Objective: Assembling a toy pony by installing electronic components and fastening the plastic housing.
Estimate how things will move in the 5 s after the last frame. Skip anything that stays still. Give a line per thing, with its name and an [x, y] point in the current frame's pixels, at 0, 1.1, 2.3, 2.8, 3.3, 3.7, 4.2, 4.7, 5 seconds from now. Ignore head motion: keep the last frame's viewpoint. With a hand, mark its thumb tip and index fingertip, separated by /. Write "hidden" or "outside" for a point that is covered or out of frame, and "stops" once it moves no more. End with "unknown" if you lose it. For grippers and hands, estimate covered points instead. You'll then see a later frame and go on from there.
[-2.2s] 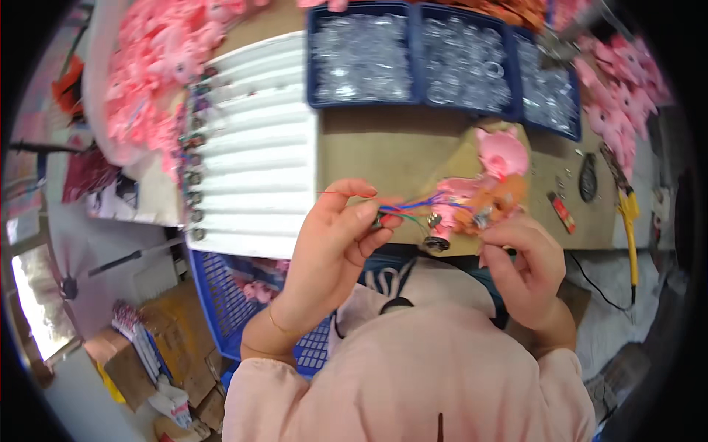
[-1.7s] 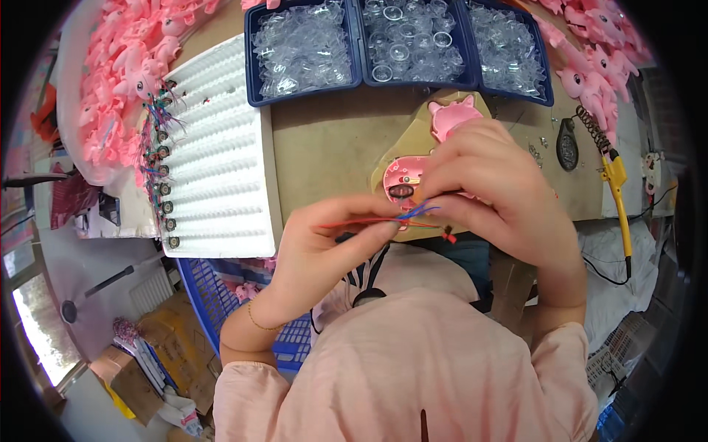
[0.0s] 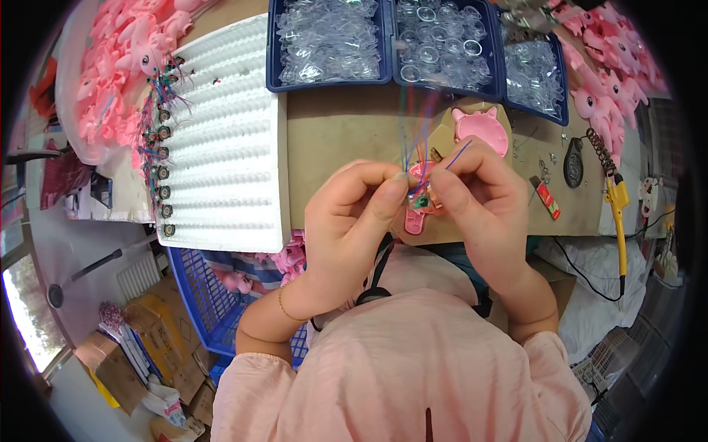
wire harness with small speaker: [416, 177] [417, 182] [402, 202] [355, 176] [391, 189] [411, 205] [411, 207] [412, 210] [411, 214]
yellow soldering gun: [616, 194] [616, 194] [616, 194] [616, 194] [620, 188] [612, 247] [513, 292] [494, 280] [487, 280]
left hand: [398, 183]/[406, 184] [390, 183]/[394, 165] [369, 218]/[370, 211] [352, 183]/[362, 177] [409, 222]/[412, 216] [427, 229]/[438, 222] [426, 214]/[426, 206] stops
right hand: [434, 183]/[437, 181] [435, 189]/[439, 172] [438, 202]/[430, 190] [549, 225]/[545, 214] [620, 204]/[629, 189] [614, 275]/[624, 253] [494, 339]/[530, 309] [480, 316]/[507, 297] [485, 314]/[487, 273]

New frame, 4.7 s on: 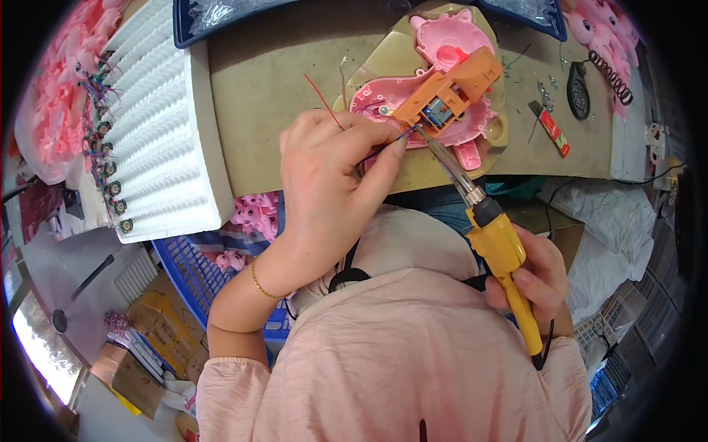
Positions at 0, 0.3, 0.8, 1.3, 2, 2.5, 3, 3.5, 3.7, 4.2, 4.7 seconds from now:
wire harness with small speaker: [371, 149] [371, 155] [376, 154] [370, 150] [375, 155] [377, 155] [359, 133] [372, 117] [383, 141] [382, 105] [375, 100]
yellow soldering gun: [497, 243] [485, 242] [547, 242] [568, 217] [547, 214] [556, 220] [577, 206] [557, 225] [567, 221] [560, 228] [550, 230]
left hand: [394, 150]/[391, 141] [397, 151]/[392, 145] [394, 152]/[393, 142] [407, 142]/[399, 138] [399, 142]/[392, 144] [409, 148]/[399, 141] [351, 107]/[358, 105] [407, 150]/[413, 132] [388, 153]/[404, 129] [405, 150]/[411, 132] [405, 142]/[406, 134]
right hand: [481, 284]/[516, 262] [488, 280]/[487, 227] [528, 306]/[575, 249] [544, 303]/[590, 236] [512, 283]/[567, 244] [539, 285]/[585, 235] [546, 285]/[601, 227] [532, 312]/[574, 250] [533, 304]/[580, 243] [522, 294]/[579, 243] [506, 293]/[554, 264]

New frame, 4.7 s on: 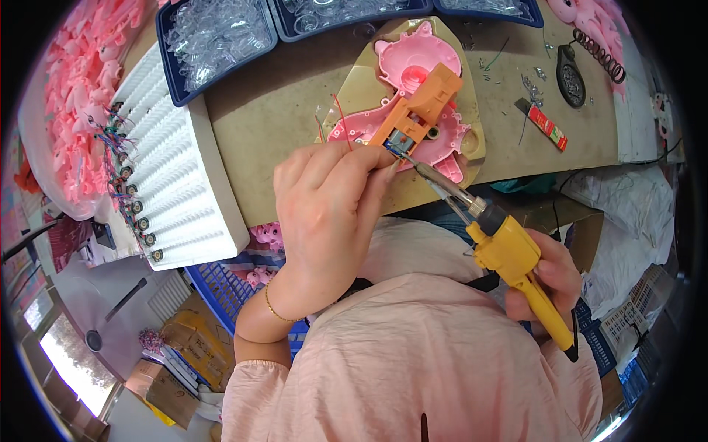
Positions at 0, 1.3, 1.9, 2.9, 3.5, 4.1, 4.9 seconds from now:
wire harness with small speaker: [347, 137] hidden hidden [384, 181] [361, 192] [343, 171] [346, 35]
orange gearbox module: [416, 113] [433, 78] [398, 118] [397, 121] [383, 128] [409, 139] [446, 36]
yellow soldering gun: [507, 249] [601, 194] [557, 216] [513, 247] [637, 187] [633, 109] [633, 109]
left hand: [381, 170]/[378, 164] [418, 120]/[433, 104] [414, 171]/[406, 166] [410, 174]/[402, 171] [391, 180]/[386, 173] [319, 157]/[320, 140] [312, 53]/[314, 44]
right hand: [499, 301]/[541, 273] [608, 231]/[617, 193] [553, 280]/[587, 219] [501, 296]/[530, 263] [633, 223]/[645, 195] [545, 133]/[543, 123] [515, 29]/[518, 15]

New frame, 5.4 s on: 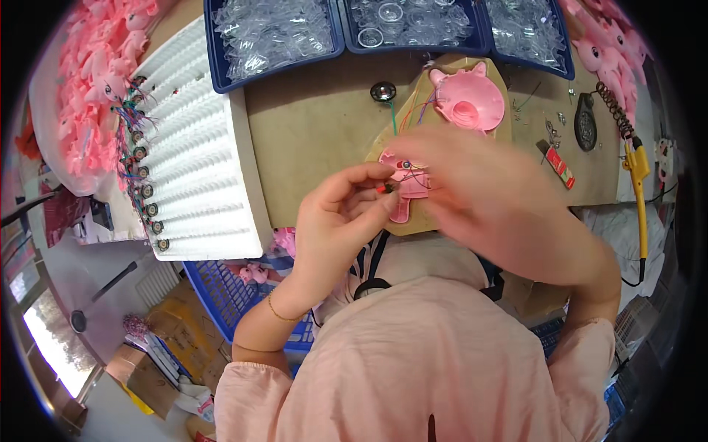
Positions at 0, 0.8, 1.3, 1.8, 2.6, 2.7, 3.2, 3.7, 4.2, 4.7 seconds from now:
wire harness with small speaker: [396, 149] [400, 150] [389, 152] [386, 144] [426, 135] [425, 137] [432, 116] [428, 146] [437, 163] [435, 138]
orange gearbox module: hidden hidden [446, 203] [446, 203] [435, 231] stops
left hand: [393, 201]/[385, 168] [375, 208]/[387, 176] [379, 215]/[388, 177] [382, 208]/[387, 174] [425, 132]/[421, 130] [424, 135]/[420, 127] [440, 129]/[436, 120] [428, 116]/[426, 106] [444, 136]/[439, 98] [426, 145]/[425, 130]
right hand: [445, 180]/[425, 139] [426, 190]/[425, 177] [406, 172]/[402, 152] [409, 169]/[401, 144] [464, 255]/[473, 239] [485, 161]/[475, 126] [458, 102]/[449, 92] [474, 183]/[477, 173] [484, 215]/[482, 205] [477, 168]/[471, 156]

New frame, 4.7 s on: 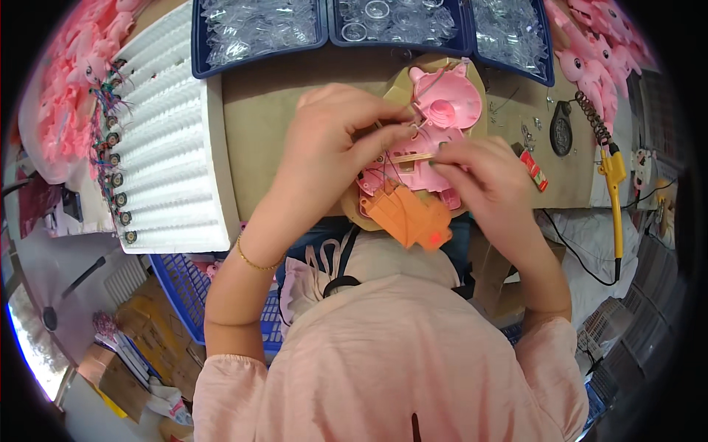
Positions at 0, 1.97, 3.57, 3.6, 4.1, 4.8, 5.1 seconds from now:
wire harness with small speaker: [409, 133] [376, 120] [404, 126] [406, 127] [421, 119] [430, 145] [429, 150]
orange gearbox module: [407, 217] [415, 171] [434, 159] stops
left hand: [400, 138]/[400, 124] [357, 177]/[354, 156] [397, 135]/[383, 120] [401, 141]/[388, 127] [395, 165]/[416, 143] [400, 161]/[407, 145] [409, 170]/[412, 153]
right hand: [450, 164]/[445, 151] [446, 192]/[432, 147] [439, 124]/[443, 115] [440, 130]/[450, 129] [425, 90]/[431, 79] [443, 118]/[440, 88] [448, 127]/[447, 106]

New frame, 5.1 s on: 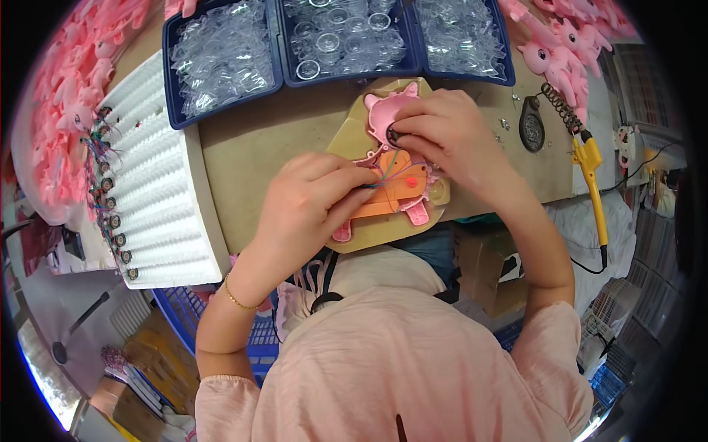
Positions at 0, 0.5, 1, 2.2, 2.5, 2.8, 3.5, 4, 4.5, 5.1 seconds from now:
wire harness with small speaker: [387, 171] [384, 166] [385, 171] [376, 173] [372, 175] [361, 178] [369, 181] [372, 182] [373, 176] [394, 181]
left hand: [369, 193]/[369, 178] [367, 187]/[364, 172] [364, 194]/[364, 179] [373, 220]/[383, 204] [375, 219]/[389, 201] [378, 226]/[398, 206] [381, 238]/[388, 213] [380, 239]/[398, 208] [383, 246]/[391, 215] outside
right hand: [405, 145]/[401, 126] [404, 139]/[404, 127] [415, 145]/[406, 131] [443, 178]/[445, 169] [435, 213]/[441, 204] [439, 190]/[438, 184] [435, 188]/[435, 175] [441, 200]/[432, 184] [430, 187]/[435, 171] [352, 48]/[349, 46]

